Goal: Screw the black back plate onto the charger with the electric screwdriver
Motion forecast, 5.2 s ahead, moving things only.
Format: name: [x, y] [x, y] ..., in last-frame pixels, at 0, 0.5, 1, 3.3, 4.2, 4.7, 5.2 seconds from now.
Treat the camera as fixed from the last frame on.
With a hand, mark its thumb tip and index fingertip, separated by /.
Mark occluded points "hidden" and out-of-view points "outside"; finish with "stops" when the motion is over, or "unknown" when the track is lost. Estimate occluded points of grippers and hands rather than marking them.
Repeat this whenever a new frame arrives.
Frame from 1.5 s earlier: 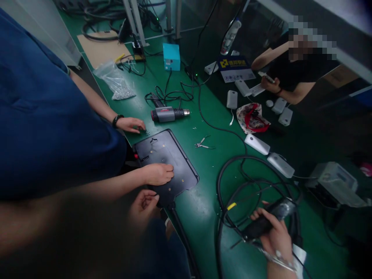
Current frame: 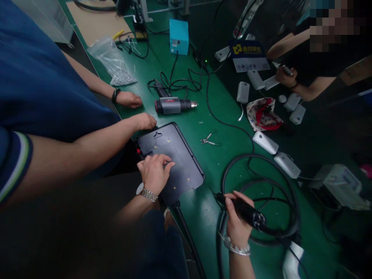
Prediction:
black electric screwdriver: [242, 210] [261, 198] [297, 229] hidden [199, 143] [198, 143] [202, 140]
small silver screw: [173, 162] [182, 177] [203, 201] hidden hidden hidden hidden
left hand: [174, 162]/[170, 162] [182, 178]/[178, 174] [200, 203]/[201, 203] [158, 157]/[146, 152] [156, 154]/[148, 152] unknown
right hand: [227, 200]/[236, 193] [277, 202]/[258, 185] [355, 262]/[293, 204] unknown

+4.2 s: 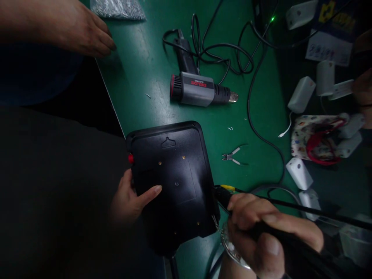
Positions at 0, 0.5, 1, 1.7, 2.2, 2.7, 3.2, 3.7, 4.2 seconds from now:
black electric screwdriver: [282, 244] [287, 256] outside hidden hidden hidden outside outside outside
right hand: [264, 234]/[276, 223] [256, 244]/[272, 226] outside unknown

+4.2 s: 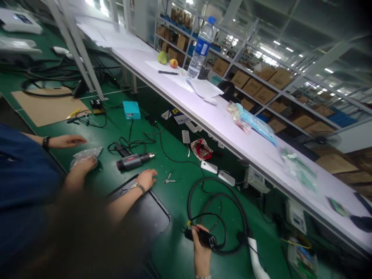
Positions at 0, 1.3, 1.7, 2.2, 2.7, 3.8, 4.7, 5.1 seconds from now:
black electric screwdriver: [201, 237] [205, 234] [203, 234] [201, 230] [171, 199] [94, 201] [64, 193] [56, 201]
small silver screw: hidden [172, 171] [165, 187] [156, 212] [122, 242] [95, 227] hidden hidden
left hand: [155, 180]/[156, 176] [173, 172]/[174, 170] [167, 190]/[167, 178] [157, 213]/[158, 212] [120, 245]/[121, 245] [93, 228]/[94, 227] [91, 206]/[93, 202] [100, 207]/[95, 207]
right hand: [194, 231]/[197, 227] [198, 228]/[200, 225] [197, 228]/[199, 225] [195, 222]/[195, 219] [185, 191]/[169, 190] [106, 197]/[85, 197] [61, 197]/[67, 189] [54, 204]/[60, 196]

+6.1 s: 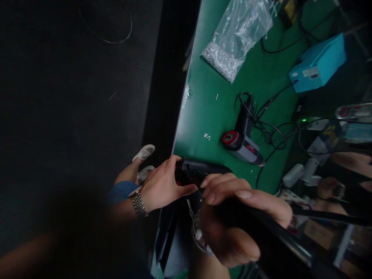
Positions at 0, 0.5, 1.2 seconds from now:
black electric screwdriver: [264, 231] [255, 227] [280, 235]
right hand: [248, 250]/[251, 201] [235, 221]/[241, 201] [233, 219]/[243, 191]

